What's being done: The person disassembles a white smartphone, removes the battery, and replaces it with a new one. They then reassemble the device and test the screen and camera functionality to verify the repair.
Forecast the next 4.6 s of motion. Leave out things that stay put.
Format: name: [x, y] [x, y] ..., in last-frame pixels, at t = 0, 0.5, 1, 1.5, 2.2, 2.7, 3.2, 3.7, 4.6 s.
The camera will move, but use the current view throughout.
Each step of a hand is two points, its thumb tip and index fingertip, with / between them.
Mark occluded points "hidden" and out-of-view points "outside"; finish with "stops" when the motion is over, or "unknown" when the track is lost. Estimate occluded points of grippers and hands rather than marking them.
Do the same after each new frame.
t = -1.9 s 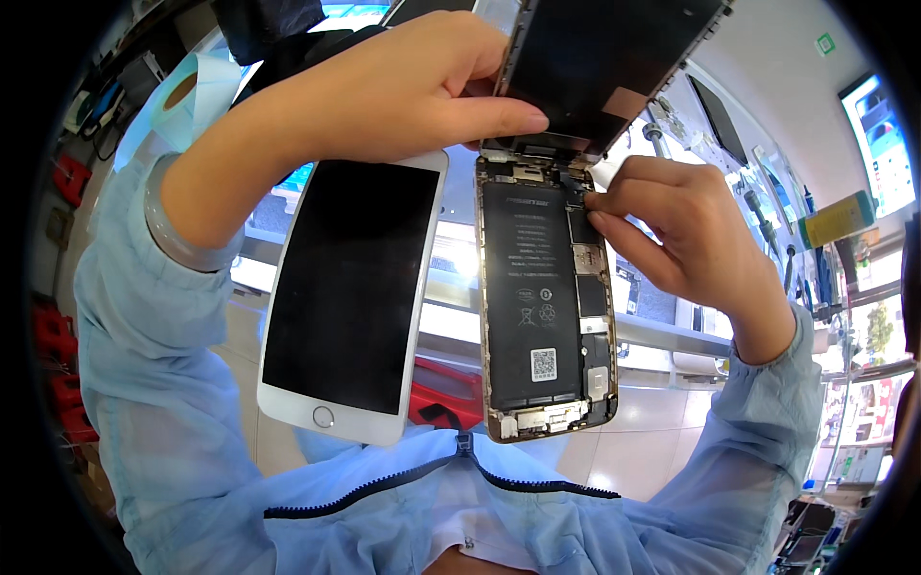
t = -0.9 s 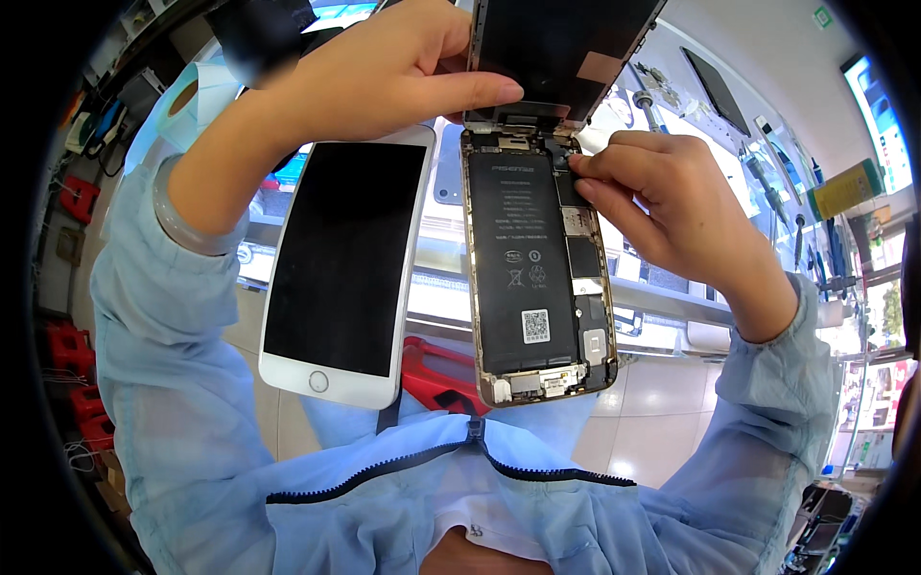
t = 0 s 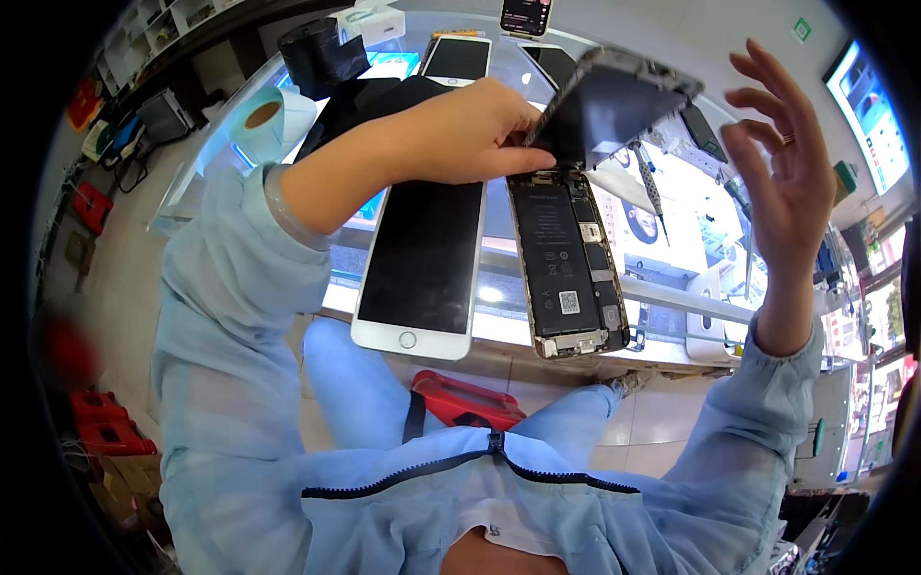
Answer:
white and gold smartphone: [566, 259] [574, 264] [572, 260] [604, 422] [564, 457] [563, 436] [548, 425] [557, 370] [533, 408]
left hand: [547, 169]/[524, 156] [546, 214]/[555, 155] [597, 140]/[554, 152] [590, 433]/[605, 357] [541, 461]/[548, 410] [533, 435]/[538, 392] [530, 381]/[532, 381] [517, 374]/[521, 372] [523, 384]/[519, 372]
right hand: [727, 126]/[730, 76] [618, 346]/[619, 319] [550, 342]/[593, 295] [589, 482]/[610, 469] [581, 518]/[582, 499] [615, 440]/[613, 429] [594, 410]/[585, 414] [551, 409]/[547, 392] [557, 422]/[560, 414]

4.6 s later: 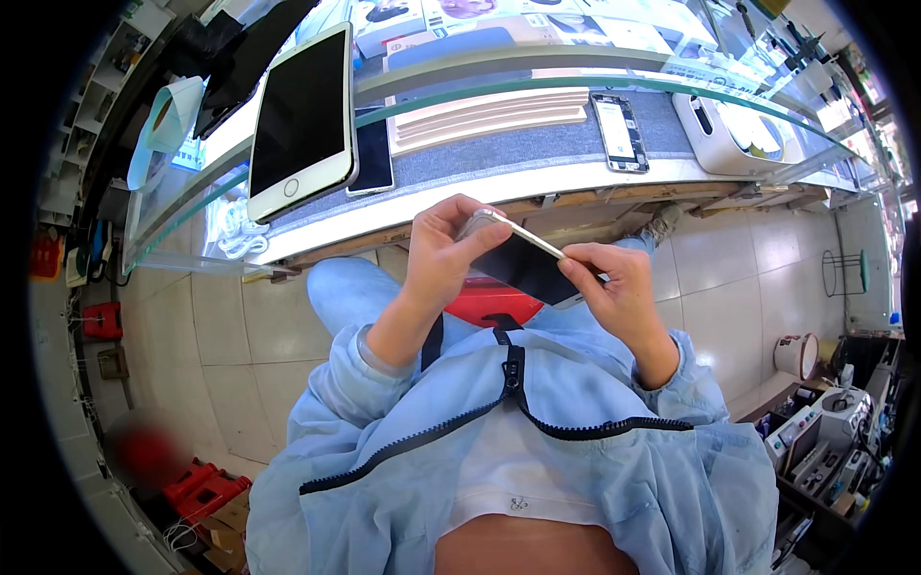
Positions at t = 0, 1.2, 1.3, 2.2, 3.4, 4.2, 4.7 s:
white and gold smartphone: [530, 256] [557, 262] [564, 252] [566, 244] [514, 245] stops
left hand: [503, 229]/[494, 218] [551, 268]/[550, 228] [568, 266]/[559, 211] [498, 270]/[481, 208] [512, 357]/[498, 162] [494, 343]/[493, 167] [474, 344]/[496, 164]
right hand: [565, 265]/[567, 255] [595, 253]/[593, 232] [616, 234]/[613, 212] [664, 270]/[664, 233] [624, 306]/[591, 242] [610, 291]/[578, 246] [605, 305]/[570, 267]

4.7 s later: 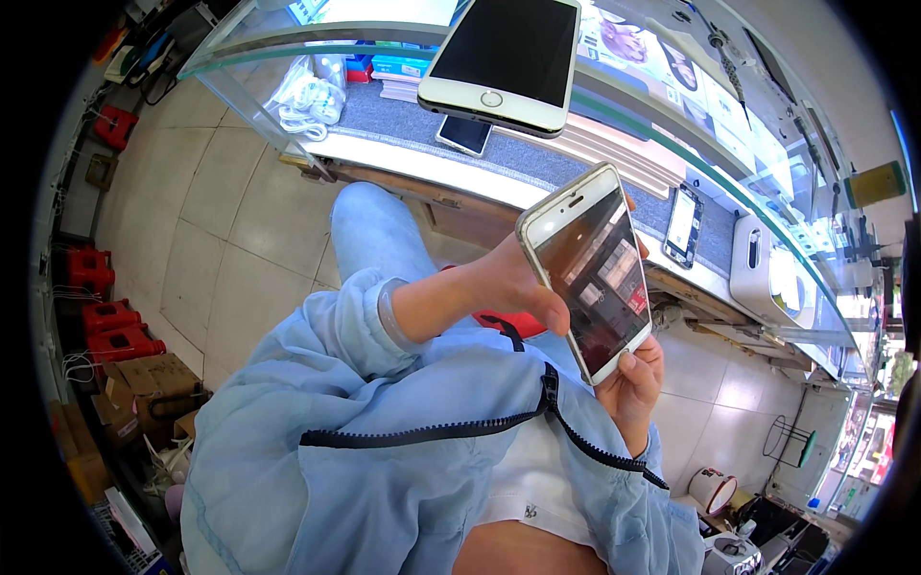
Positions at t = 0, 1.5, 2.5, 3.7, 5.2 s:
black and gray smartphone: [767, 68] [767, 68] [767, 68] [767, 68] [736, 20]
left hand: [552, 338]/[628, 199] [577, 267]/[612, 189] [525, 214]/[551, 245] unknown
right hand: [630, 359]/[612, 313] [635, 342]/[620, 302] [613, 267]/[625, 252] [789, 81]/[801, 85] [794, 52]/[744, 43]

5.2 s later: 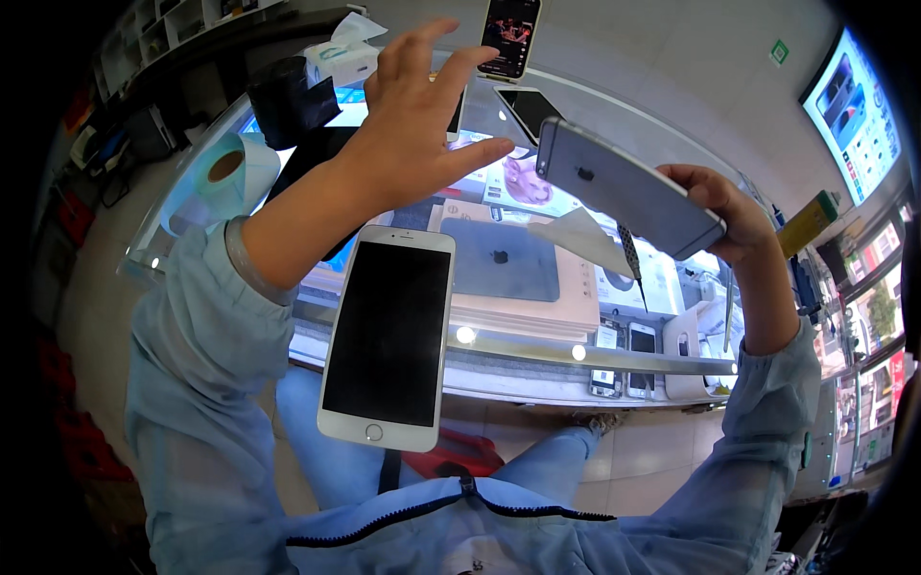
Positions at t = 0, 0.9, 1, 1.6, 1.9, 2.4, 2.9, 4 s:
black and gray smartphone: [627, 187] [543, 330] [544, 330] [533, 323] [531, 320] [536, 331] [544, 336] [682, 159]
left hand: [497, 145]/[494, 60] [468, 333]/[514, 230] [466, 333]/[513, 230] [510, 216]/[474, 217] [507, 215]/[467, 218] [510, 236]/[503, 222] [494, 318]/[535, 194] [504, 109]/[513, 142]
right hand: [697, 192]/[640, 189] [595, 432]/[590, 345] [597, 431]/[594, 341] [621, 204]/[620, 162] [609, 230]/[601, 196] [701, 235]/[694, 197] [589, 432]/[598, 401] [695, 201]/[691, 156]

